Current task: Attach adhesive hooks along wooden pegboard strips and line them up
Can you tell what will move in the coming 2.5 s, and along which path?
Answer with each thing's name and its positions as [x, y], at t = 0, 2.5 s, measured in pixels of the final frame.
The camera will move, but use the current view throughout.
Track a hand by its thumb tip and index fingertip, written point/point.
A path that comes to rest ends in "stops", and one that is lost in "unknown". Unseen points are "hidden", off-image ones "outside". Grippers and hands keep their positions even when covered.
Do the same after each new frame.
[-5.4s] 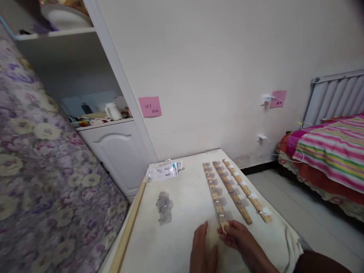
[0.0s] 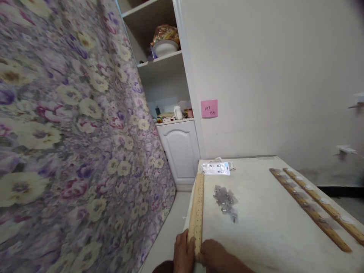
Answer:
wooden pegboard strip: [198, 212] [209, 206]
darker wooden pegboard strip: [306, 206] [291, 195]
left hand: [190, 238]/[188, 230] [275, 249]/[258, 225]
right hand: [196, 260]/[205, 260] [300, 232]/[296, 241]

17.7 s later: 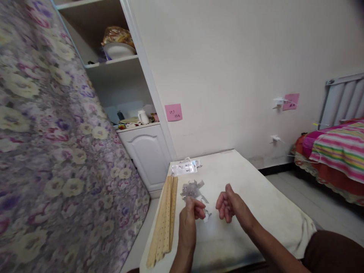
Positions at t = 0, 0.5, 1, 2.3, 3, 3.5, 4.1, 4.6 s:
light wooden pegboard strip: [163, 217] [163, 217] [163, 217] [164, 214] [174, 219] [194, 228] [227, 226] [228, 225]
left hand: [187, 199]/[204, 208] [185, 194]/[203, 207] [185, 191]/[202, 205] [173, 250]/[167, 239] [180, 257]/[178, 245] unknown
right hand: [227, 185]/[218, 209] [232, 180]/[224, 204] [233, 180]/[225, 203] [206, 242]/[208, 245] [181, 244]/[181, 240] [217, 247]/[210, 245] [262, 228]/[256, 217] [268, 225]/[261, 217]

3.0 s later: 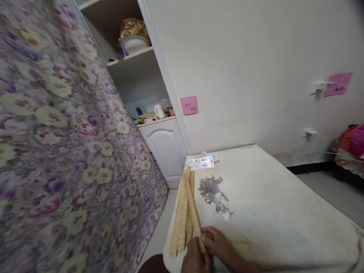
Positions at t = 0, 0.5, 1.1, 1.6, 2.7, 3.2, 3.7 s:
light wooden pegboard strip: [193, 212] [215, 225] [251, 226] [253, 225] stops
right hand: [202, 238]/[201, 234] [242, 249]/[233, 244] [296, 235]/[286, 221] [303, 232]/[293, 221] [305, 232]/[296, 222] [308, 231]/[299, 221] [309, 230]/[299, 218]

